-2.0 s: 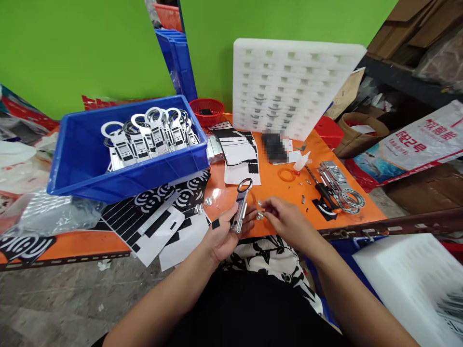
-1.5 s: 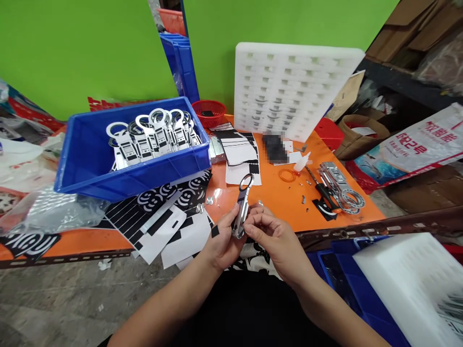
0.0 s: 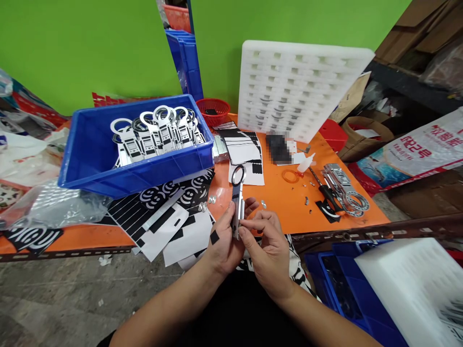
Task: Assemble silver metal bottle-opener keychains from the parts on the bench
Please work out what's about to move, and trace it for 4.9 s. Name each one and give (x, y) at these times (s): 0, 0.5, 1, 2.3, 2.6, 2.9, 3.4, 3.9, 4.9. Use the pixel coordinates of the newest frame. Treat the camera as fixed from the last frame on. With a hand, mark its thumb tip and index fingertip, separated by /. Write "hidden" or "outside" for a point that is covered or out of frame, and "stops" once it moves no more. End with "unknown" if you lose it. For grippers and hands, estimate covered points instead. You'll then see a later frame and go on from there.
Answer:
left hand: (232, 202)/(251, 200) (230, 202)/(246, 200) (226, 200)/(240, 197) (227, 201)/(248, 201) (229, 203)/(249, 204) (230, 197)/(245, 197) (240, 201)/(248, 202) stops
right hand: (243, 228)/(240, 222) (242, 228)/(238, 224) (241, 229)/(236, 221) (235, 229)/(229, 220) (231, 234)/(231, 226) (249, 216)/(245, 209) (264, 201)/(263, 203) (267, 202)/(263, 204) (273, 199)/(271, 202)

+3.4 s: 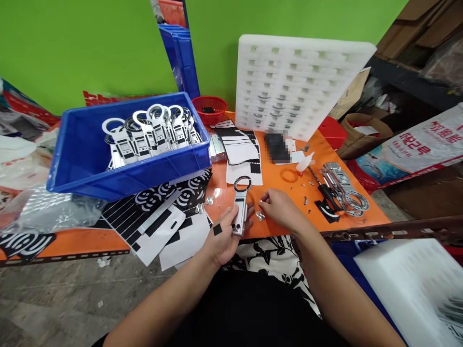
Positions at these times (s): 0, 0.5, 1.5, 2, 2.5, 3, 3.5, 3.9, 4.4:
small black adhesive strip: hidden hidden (265, 201) (266, 205) (269, 211) (244, 243) hidden hidden hidden
right hand: (263, 201)/(262, 204) (265, 203)/(262, 205) (271, 199)/(270, 203) (262, 210)/(256, 205) (276, 208)/(275, 210) (249, 233)/(250, 241) (242, 234)/(244, 242) (242, 233)/(244, 241) (242, 234)/(236, 235)

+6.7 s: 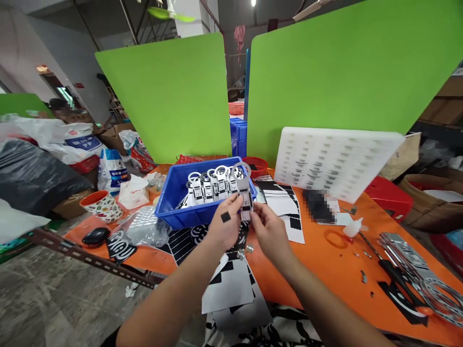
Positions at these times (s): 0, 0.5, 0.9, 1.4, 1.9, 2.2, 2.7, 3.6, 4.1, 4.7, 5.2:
silver metal ring opener: (243, 193) (235, 181) stops
left hand: (247, 197)/(251, 196) (213, 186)/(217, 186) (217, 187)/(219, 187) (256, 256)/(263, 251) (246, 247)/(244, 241) (236, 263)/(235, 258) (265, 266)/(266, 259) outside unknown
right hand: (252, 213)/(248, 206) (241, 188)/(238, 184) (245, 192)/(242, 186) (313, 267)/(308, 263) (310, 280)/(306, 275) (300, 290)/(293, 268) (296, 266)/(292, 251) unknown

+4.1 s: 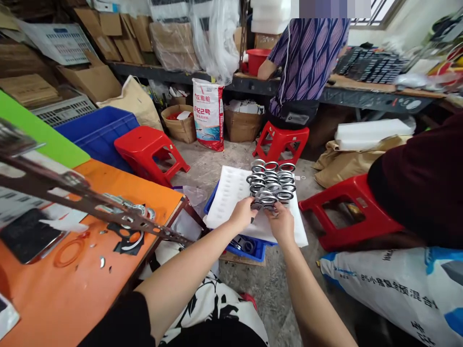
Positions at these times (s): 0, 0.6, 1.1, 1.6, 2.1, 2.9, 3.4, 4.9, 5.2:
silver opener with silver ring: hidden (244, 225) outside outside outside outside hidden hidden outside
silver opener with black ring: hidden (277, 218) (205, 288) outside (81, 319) (80, 318) (64, 314) (68, 316) (68, 316)
silver opener with black ring: hidden hidden hidden hidden hidden hidden hidden (244, 182) (213, 253)
silver opener with silver ring: hidden hidden hidden hidden hidden hidden hidden (298, 198) (243, 232)
left hand: (261, 205)/(259, 199) (238, 219)/(248, 210) outside unknown
right hand: (266, 208)/(268, 205) (266, 217)/(267, 213) (184, 324)/(186, 312) outside outside/(48, 337) (61, 320)/(58, 330) (68, 334)/(63, 329) (299, 201)/(298, 202) (257, 218)/(234, 220)

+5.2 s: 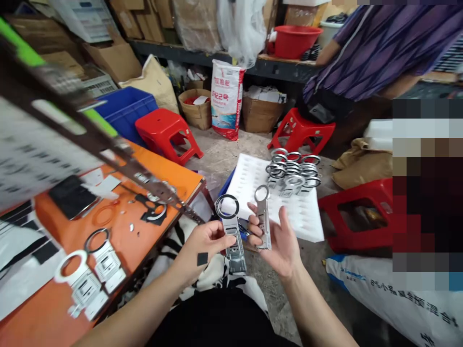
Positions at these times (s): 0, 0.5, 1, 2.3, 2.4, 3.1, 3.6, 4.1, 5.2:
silver opener with black ring: (231, 232) (103, 340) outside outside outside outside outside stops
silver opener with silver ring: (263, 217) (173, 293) outside (47, 346) stops
small white glue bottle: (106, 189) (106, 189) (106, 189) (106, 189) (106, 189) (106, 189) (106, 189) (110, 202) (49, 328)
left hand: (238, 236)/(232, 239) outside outside outside outside outside outside outside outside
right hand: (278, 206)/(253, 205) (173, 271)/(154, 286) outside (64, 339)/(53, 336) (64, 338)/(53, 337) (101, 292)/(98, 289) (90, 299)/(82, 297) (95, 214)/(105, 200) (30, 344)/(55, 322)

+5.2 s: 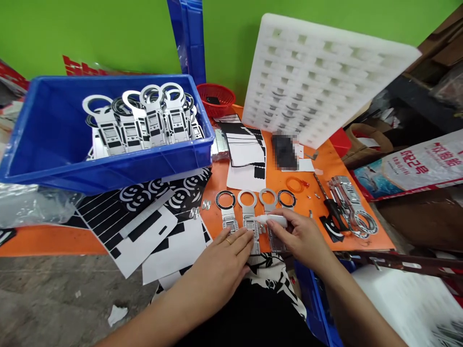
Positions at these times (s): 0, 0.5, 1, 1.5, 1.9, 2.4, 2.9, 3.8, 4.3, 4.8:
small white glue bottle: (273, 221) (272, 218) (270, 218) (273, 236) (272, 239) (290, 232) (324, 182) (313, 174) stops
left hand: (250, 262)/(261, 241) (248, 263)/(260, 242) (249, 265)/(259, 244) (248, 277)/(258, 258) (244, 274)/(258, 256) (241, 273)/(257, 253) (228, 255)/(238, 241) (239, 248)/(240, 252) (207, 252)/(210, 249) (215, 253)/(212, 267)
right hand: (269, 220)/(268, 217) (265, 217)/(265, 219) (263, 216)/(264, 219) (267, 235)/(267, 238) (267, 237)/(267, 241) (286, 227)/(286, 230) (317, 181)/(319, 175) (254, 255)/(245, 255) (272, 244)/(264, 244) (228, 256)/(219, 259)

